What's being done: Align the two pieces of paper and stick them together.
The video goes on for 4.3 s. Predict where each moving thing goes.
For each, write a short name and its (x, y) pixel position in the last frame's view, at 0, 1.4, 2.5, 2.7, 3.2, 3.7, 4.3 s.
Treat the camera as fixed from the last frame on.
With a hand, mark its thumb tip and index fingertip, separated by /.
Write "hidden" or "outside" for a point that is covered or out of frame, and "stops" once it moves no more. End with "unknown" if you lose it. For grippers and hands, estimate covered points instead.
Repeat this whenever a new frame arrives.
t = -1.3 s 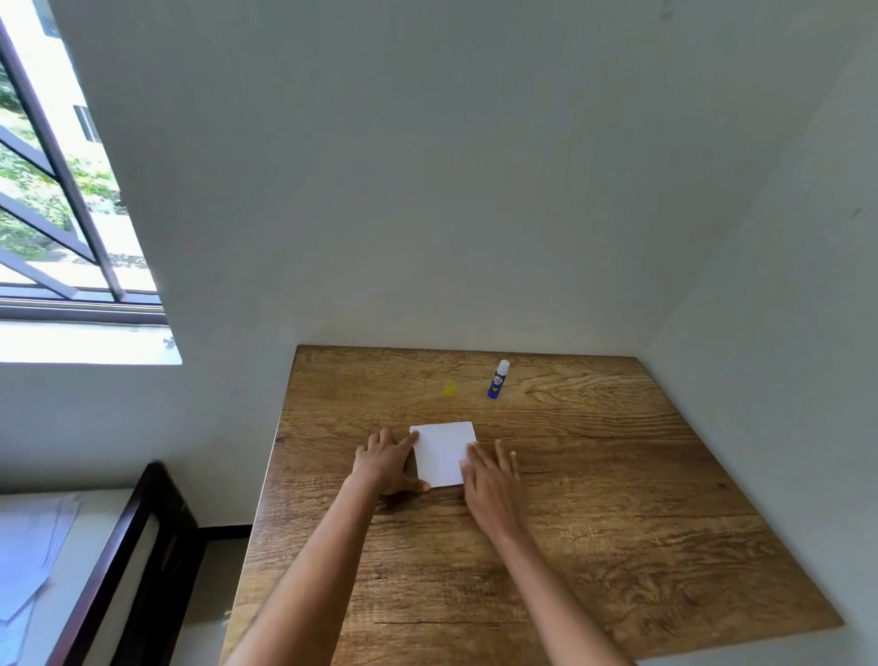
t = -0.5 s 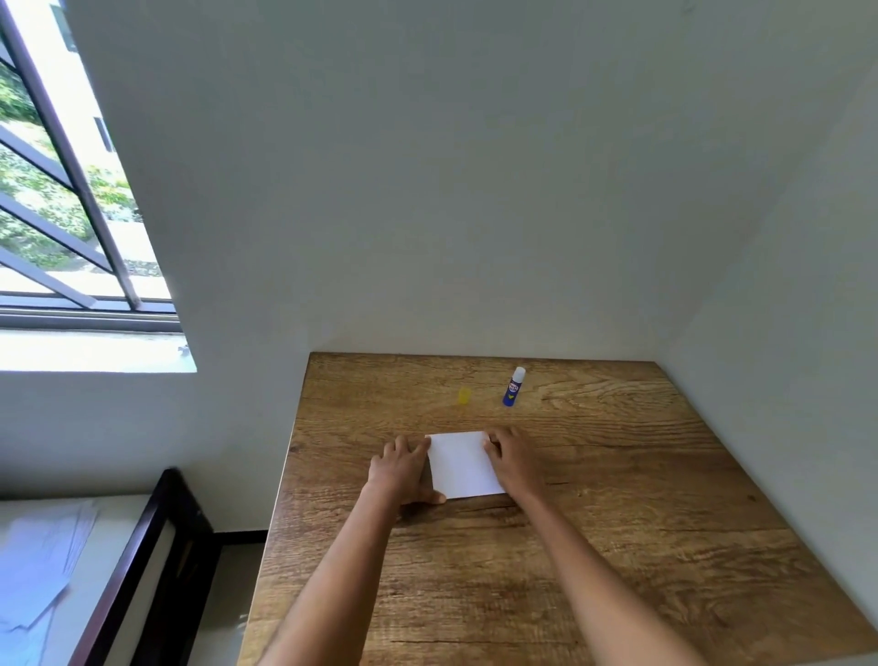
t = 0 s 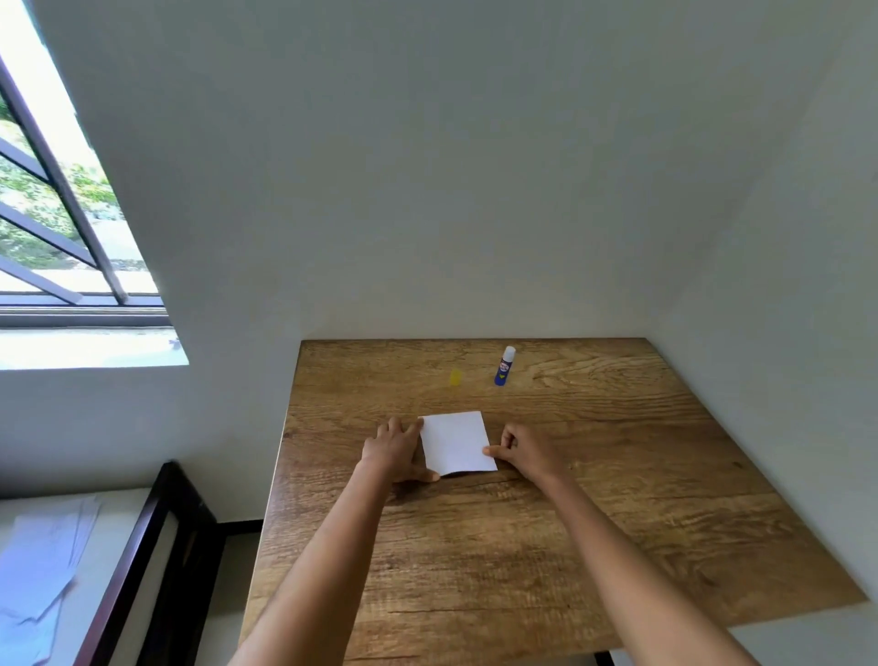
white square of glued paper: (457, 442) (465, 452) (482, 443) (486, 438) (548, 415) (586, 381) (578, 381)
left hand: (436, 480)/(418, 416) (443, 465)/(423, 419) (466, 417)/(450, 403) (472, 405)/(464, 410) (515, 383)/(511, 390) (558, 382)/(543, 357) (541, 386)/(541, 386)
right hand: (482, 451)/(505, 452) (476, 438)/(488, 415) (512, 420)/(511, 426) (520, 416)/(523, 417) (569, 412)/(565, 410) (609, 380)/(607, 381) (580, 375)/(577, 365)

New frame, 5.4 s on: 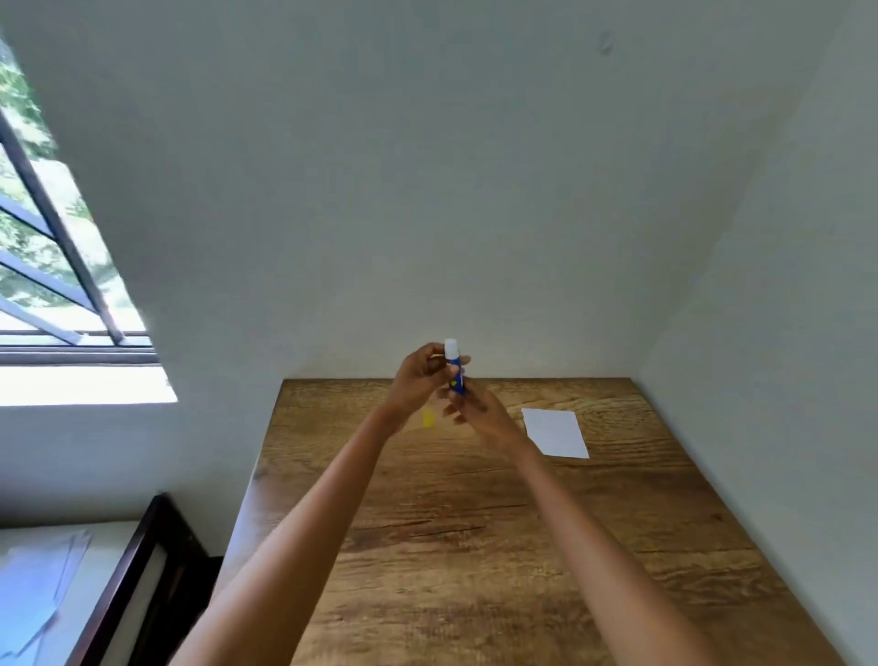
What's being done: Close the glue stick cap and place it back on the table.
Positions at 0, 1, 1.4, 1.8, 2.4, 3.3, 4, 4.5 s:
blue glue stick: (454, 367) (443, 342) (462, 317) (481, 295) (488, 297) (492, 295) (475, 303) (438, 300)
left hand: (456, 368)/(458, 355) (447, 346)/(451, 329) (464, 319)/(470, 305) (484, 299)/(489, 281) (493, 298)/(491, 278) (495, 295)/(498, 277) (478, 305)/(481, 284) (443, 302)/(447, 279)
right hand: (446, 392)/(438, 383) (431, 368)/(440, 368) (454, 340)/(466, 342) (476, 319)/(484, 321) (478, 317)/(484, 317) (487, 316)/(500, 315) (468, 328)/(463, 329) (439, 333)/(449, 319)

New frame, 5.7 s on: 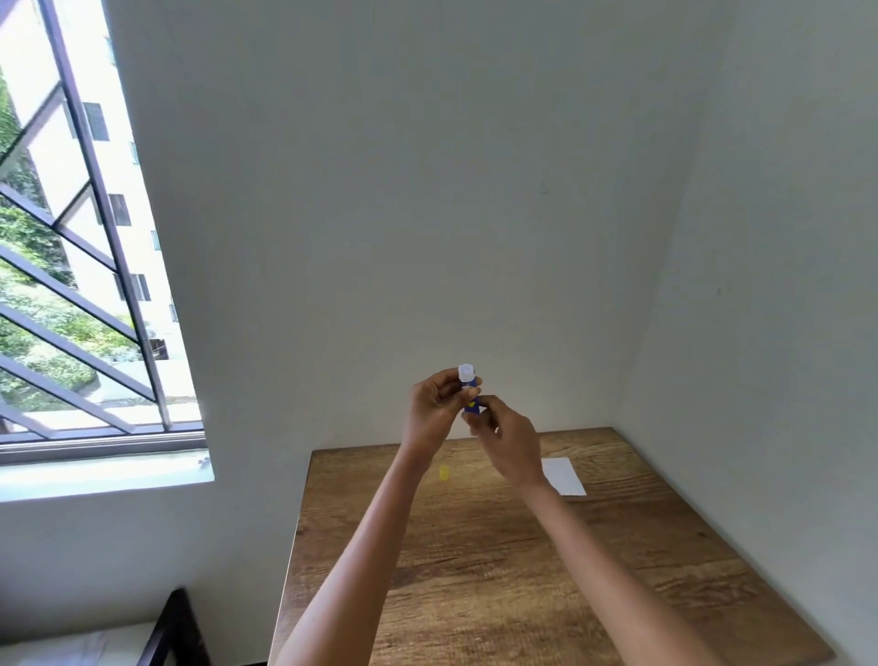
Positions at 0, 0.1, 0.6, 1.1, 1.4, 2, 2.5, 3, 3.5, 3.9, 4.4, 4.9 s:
white square of glued paper: (558, 477) (558, 477) (558, 477) (558, 477) (558, 477) (558, 477) (558, 477) (558, 477) (558, 477) (558, 477) (555, 468) (537, 470)
blue glue stick: (469, 389) (477, 389) (483, 369) (484, 345) (472, 347) (449, 370) (423, 430) (434, 419) (434, 419) (457, 422) (494, 453) (500, 462)
yellow glue stick cap: (443, 472) (443, 472) (443, 472) (443, 472) (443, 472) (443, 472) (438, 470) (443, 391) (439, 400) (460, 406) (494, 443) (498, 453)
left hand: (476, 391)/(477, 375) (482, 390)/(484, 373) (488, 369)/(491, 353) (484, 347)/(488, 332) (475, 348)/(475, 333) (452, 370)/(452, 357) (428, 436)/(426, 427) (439, 418)/(440, 405) (443, 415)/(443, 404) (459, 419)/(459, 414) (499, 453)/(495, 446) (502, 463)/(500, 452)
right hand: (467, 410)/(471, 408) (466, 406)/(483, 409) (468, 385)/(487, 392) (474, 361)/(482, 364) (468, 364)/(471, 364) (446, 392)/(447, 386) (438, 477)/(434, 467) (442, 391)/(440, 382) (437, 398)/(434, 390) (456, 415)/(463, 420) (532, 450)/(535, 446) (527, 470)/(532, 456)

